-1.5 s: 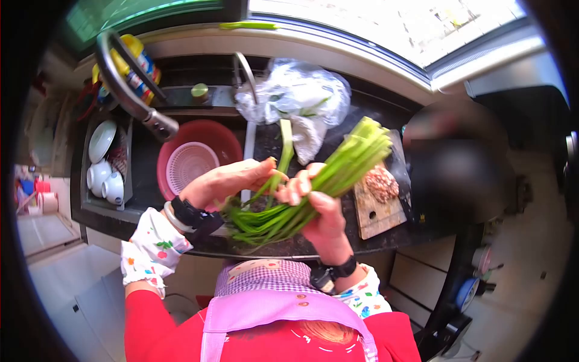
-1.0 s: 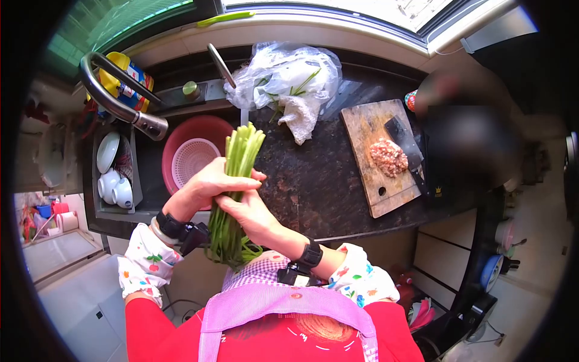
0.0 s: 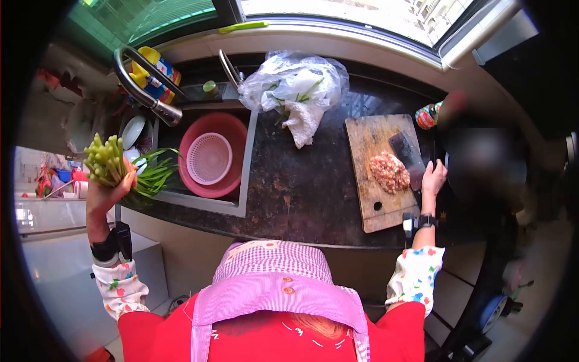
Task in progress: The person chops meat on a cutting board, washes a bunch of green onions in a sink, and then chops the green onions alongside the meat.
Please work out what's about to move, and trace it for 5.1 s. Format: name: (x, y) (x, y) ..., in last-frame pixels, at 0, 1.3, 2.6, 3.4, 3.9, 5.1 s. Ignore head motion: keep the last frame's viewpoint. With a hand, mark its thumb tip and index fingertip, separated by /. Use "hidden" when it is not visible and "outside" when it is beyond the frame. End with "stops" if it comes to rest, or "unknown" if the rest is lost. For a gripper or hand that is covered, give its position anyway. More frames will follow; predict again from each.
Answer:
bunch of green onions: (125, 167) (121, 188) (96, 197) (127, 183) (193, 187) (222, 176)
wooden cutting board: (385, 172) (301, 136) (301, 136) (301, 136) (390, 174) (348, 189)
white dishcloth: (303, 122) (276, 82) (110, 63) (119, 57) stops
left hand: (129, 174)/(127, 173) (128, 195)/(123, 188) (107, 213)/(99, 196) (134, 199)/(129, 188) (197, 205)/(197, 194) (226, 195)/(222, 179)
right hand: (430, 162)/(438, 158) (301, 74)/(290, 68) (115, 64)/(103, 66) (324, 143)/(326, 135) (429, 160)/(434, 159) (395, 190)/(401, 191)

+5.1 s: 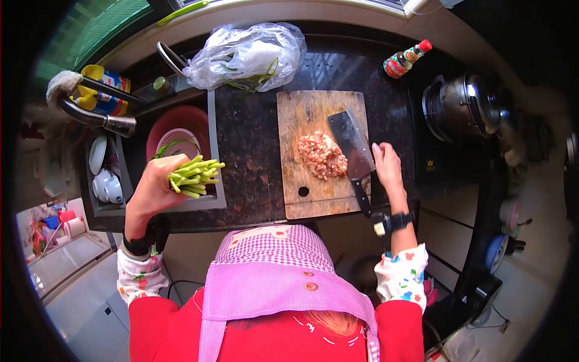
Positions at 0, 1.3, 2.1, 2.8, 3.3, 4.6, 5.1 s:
bunch of green onions: (185, 172) (175, 172) (178, 186) (191, 162) (197, 154) (226, 172) (227, 176)
wooden cutting board: (324, 154) (285, 148) (297, 149) (317, 155) stops
cleaver with black handle: (351, 148) (351, 148) (351, 148) (355, 167) (372, 172) (309, 151) (322, 148)
pile of minced meat: (322, 155) (322, 155) (322, 155) (322, 155) (322, 155) (329, 147) (337, 146)
left hand: (194, 191)/(186, 176) (178, 190)/(171, 176) (188, 204)/(179, 189) (194, 178)/(185, 164) (201, 169)/(195, 157) (254, 180)/(269, 156) (253, 180)/(267, 156)
right hand: (374, 145)/(381, 145) (309, 195)/(330, 197) (287, 104)/(278, 97) (313, 191)/(334, 173) (346, 207)/(362, 199) (324, 189)/(328, 181) (339, 185)/(341, 178)

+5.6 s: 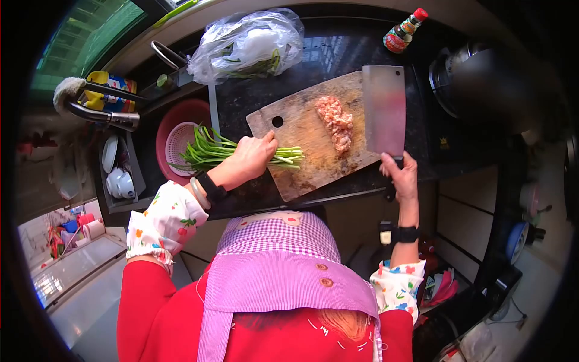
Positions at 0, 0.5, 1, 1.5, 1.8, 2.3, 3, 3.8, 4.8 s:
bunch of green onions: (237, 154) (226, 151) (230, 156) (232, 160) (233, 156) (261, 140) (250, 141) (248, 143) (256, 136)
wooden cutting board: (318, 136) (310, 138) stops
cleaver with black handle: (385, 113) (379, 117) (302, 136) (328, 134) (330, 133) (323, 134) (309, 140) (296, 111) (370, 138)
pile of minced meat: (335, 122) (335, 122) (318, 127) (336, 121) (339, 121) (332, 127) stops
left hand: (261, 157)/(267, 147) (253, 153)/(260, 143) (254, 162)/(267, 142) (252, 164)/(267, 138) (258, 161)/(266, 149) (290, 153)/(288, 129) (293, 158)/(292, 120) (284, 149)/(289, 131) (308, 138)/(311, 120)
right hand: (383, 156)/(383, 156) (373, 153)/(375, 144) (315, 173)/(319, 172) (340, 166)/(343, 164) (338, 173)/(341, 171) (329, 175)/(333, 165) (319, 185)/(324, 174) (305, 150)/(310, 149) (365, 176)/(363, 177)

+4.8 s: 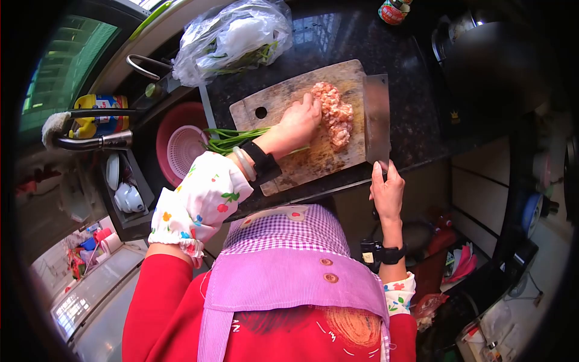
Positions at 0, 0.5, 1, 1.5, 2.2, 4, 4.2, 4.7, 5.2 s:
trimmed green onion ends: (317, 118) (316, 111) (237, 61) (312, 114) (317, 121) (297, 110) (300, 111) (311, 106) (309, 108)
left hand: (310, 127)/(311, 107) (308, 106)/(316, 100) (234, 56)/(236, 54) (216, 47)/(218, 41) (314, 130)/(317, 116) (289, 121)/(288, 119) (291, 119)/(291, 116) (307, 124)/(312, 110) (305, 115)/(304, 112)

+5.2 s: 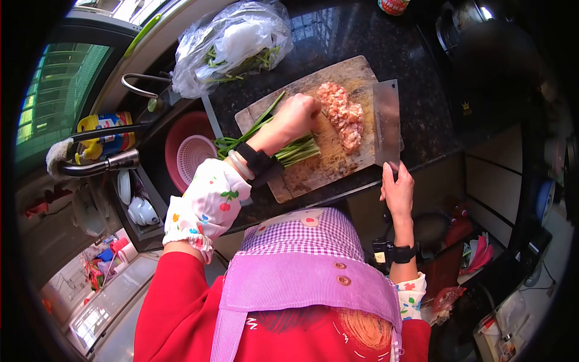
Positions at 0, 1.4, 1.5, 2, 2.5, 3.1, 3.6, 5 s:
bunch of green onions: (280, 154) (280, 154) (280, 154) (280, 154) (264, 158) (257, 156) (262, 152) (261, 158)
cleaver with black handle: (386, 124) (387, 124) (387, 124) (386, 123) (381, 124) (327, 135) (337, 124) (321, 106)
left hand: (312, 119)/(312, 115) (321, 120)/(325, 110) (321, 121)/(324, 113) (237, 63)/(236, 60) (275, 131)/(262, 101) (285, 152)/(291, 131) (297, 140)/(300, 125) (313, 147)/(304, 120)
right hand: (385, 164)/(384, 167) (385, 164)/(384, 166) (385, 164)/(384, 166) (385, 164)/(383, 166) (380, 167)/(381, 163) (342, 181)/(345, 168) (353, 175)/(355, 162) (336, 148)/(337, 146)

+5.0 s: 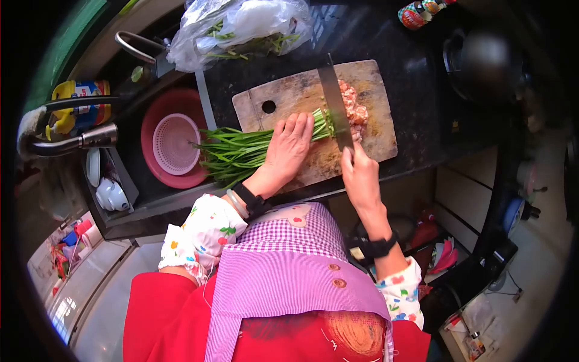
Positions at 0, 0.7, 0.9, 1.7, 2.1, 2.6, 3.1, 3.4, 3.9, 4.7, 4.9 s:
cleaver with black handle: (335, 104) (328, 128) (319, 119) (312, 115) (323, 132) (329, 103) (328, 140) (304, 98) (317, 130) (306, 99) (320, 122)
left hand: (313, 142)/(309, 114) (313, 144)/(309, 114) (312, 146)/(309, 115) (289, 144)/(297, 118) (301, 152)/(297, 119) (294, 146)/(297, 117) (295, 156)/(294, 116) (285, 145)/(294, 119) (285, 144)/(293, 119) (289, 149)/(294, 118) (291, 161)/(286, 118)
right hand: (344, 149)/(344, 146) (345, 173)/(346, 170) (334, 164)/(337, 164) (327, 162)/(330, 158) (340, 180)/(342, 180) (335, 147)/(334, 148) (346, 189)/(347, 189) (323, 150)/(327, 146) (332, 173)/(334, 174) (322, 145)/(324, 147) (335, 172)/(336, 175)

